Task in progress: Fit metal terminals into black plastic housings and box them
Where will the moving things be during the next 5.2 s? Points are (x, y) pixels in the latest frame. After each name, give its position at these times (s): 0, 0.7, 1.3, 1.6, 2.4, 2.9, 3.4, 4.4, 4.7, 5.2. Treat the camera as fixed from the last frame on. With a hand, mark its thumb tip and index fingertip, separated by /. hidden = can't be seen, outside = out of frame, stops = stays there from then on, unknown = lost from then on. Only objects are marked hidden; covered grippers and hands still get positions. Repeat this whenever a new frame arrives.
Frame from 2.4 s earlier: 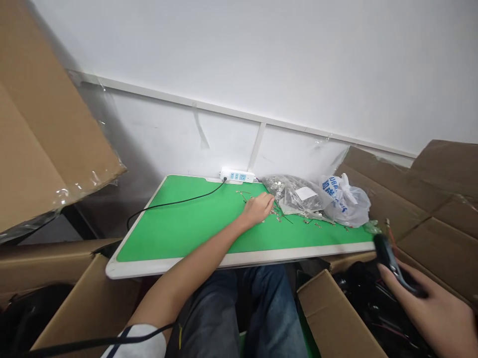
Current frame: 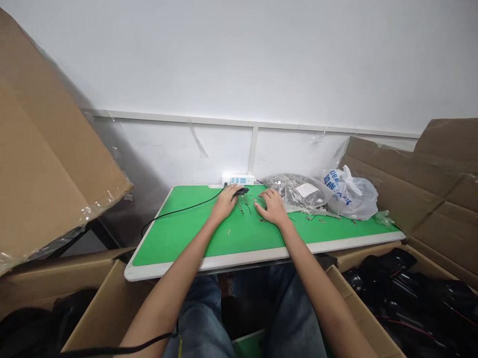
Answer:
black plastic housing with wires: (239, 192) (244, 192) (242, 190) (238, 191) (233, 192) (236, 193) (235, 186) (233, 182) (229, 179) (229, 180)
left hand: (235, 195)/(242, 187) (240, 195)/(247, 188) (239, 194)/(244, 184) (234, 193)/(241, 185) (229, 196)/(233, 184) (228, 197)/(236, 186) (232, 189)/(236, 178) (237, 184)/(236, 181) (233, 181)/(231, 179) (234, 180)/(231, 179)
right hand: (255, 203)/(257, 197) (257, 198)/(259, 194) (260, 201)/(259, 196) (260, 199)/(259, 196) (255, 202)/(255, 201) (243, 193)/(243, 192) (243, 188)/(240, 190) (238, 187)/(237, 187) (240, 184)/(239, 182) (236, 189)/(236, 187)

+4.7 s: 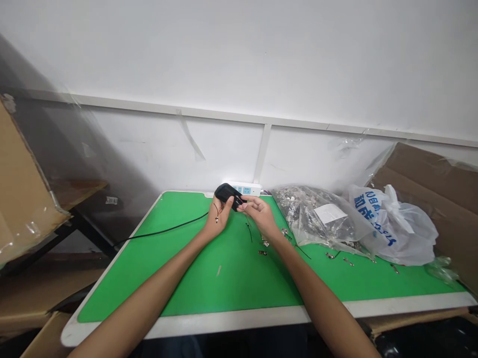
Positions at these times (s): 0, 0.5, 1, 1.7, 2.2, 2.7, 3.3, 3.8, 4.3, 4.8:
black plastic housing with wires: (228, 195) (228, 195) (229, 195) (232, 198) (233, 198) (234, 196) (235, 199) (238, 199) (242, 199) (242, 199)
left hand: (232, 198)/(232, 193) (234, 197)/(231, 194) (235, 198)/(232, 194) (237, 201)/(235, 195) (237, 201)/(236, 196) (238, 201)/(237, 198) (240, 203)/(238, 196) (240, 205)/(239, 196) (243, 206)/(244, 198) (244, 207)/(244, 198)
right hand: (240, 204)/(240, 199) (235, 210)/(237, 205) (236, 209)/(237, 206) (237, 207)/(240, 208) (237, 206)/(240, 208) (235, 207)/(239, 209) (238, 205)/(241, 209) (238, 205)/(242, 209) (244, 202)/(246, 206) (244, 204)/(247, 206)

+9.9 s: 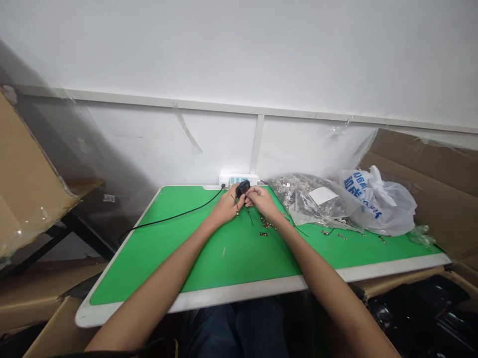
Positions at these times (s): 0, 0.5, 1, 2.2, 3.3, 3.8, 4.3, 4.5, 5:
black plastic housing with wires: (243, 189) (240, 188) (242, 193) (239, 190) (243, 194) (245, 196) (246, 197) stops
left hand: (244, 195)/(243, 185) (243, 195)/(242, 185) (242, 196)/(243, 186) (241, 193)/(238, 185) (240, 200)/(245, 186) (243, 207)/(247, 185) (249, 208)/(246, 185) (249, 210)/(247, 186) (248, 212)/(249, 189)

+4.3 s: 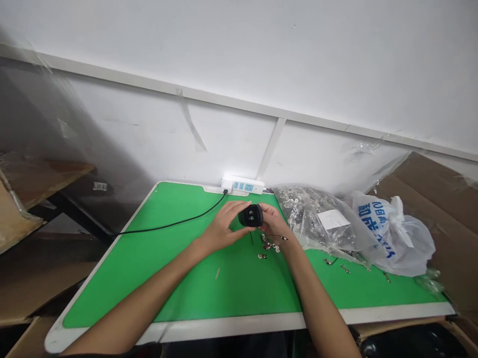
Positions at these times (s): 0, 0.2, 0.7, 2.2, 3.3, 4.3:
black plastic housing with wires: (251, 216) (251, 217) (251, 218) (234, 219) (234, 223) (234, 214)
left hand: (253, 229)/(253, 203) (252, 231)/(254, 204) (251, 233)/(255, 206) (241, 210)/(244, 213) (241, 216)/(243, 215) (237, 208)/(240, 206)
right hand: (253, 210)/(254, 215) (254, 211)/(255, 216) (251, 216)/(253, 218) (238, 228)/(239, 218) (238, 229)/(236, 229) (250, 212)/(249, 206)

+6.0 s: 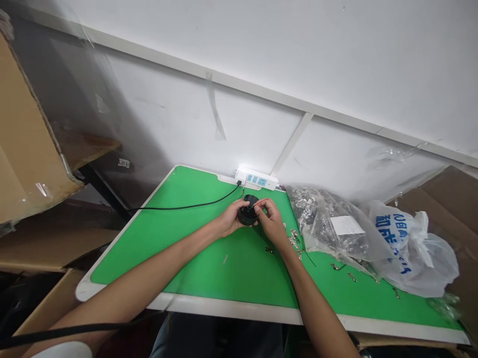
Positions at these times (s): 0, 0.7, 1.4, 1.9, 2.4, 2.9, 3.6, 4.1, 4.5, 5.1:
left hand: (250, 203)/(253, 204) (252, 205)/(252, 204) (251, 205)/(253, 204) (252, 205)/(253, 205) (250, 204)/(255, 207) (254, 205)/(257, 205) (256, 200)/(265, 209) (255, 202)/(260, 209) (255, 206)/(253, 206) (253, 207)/(254, 206)

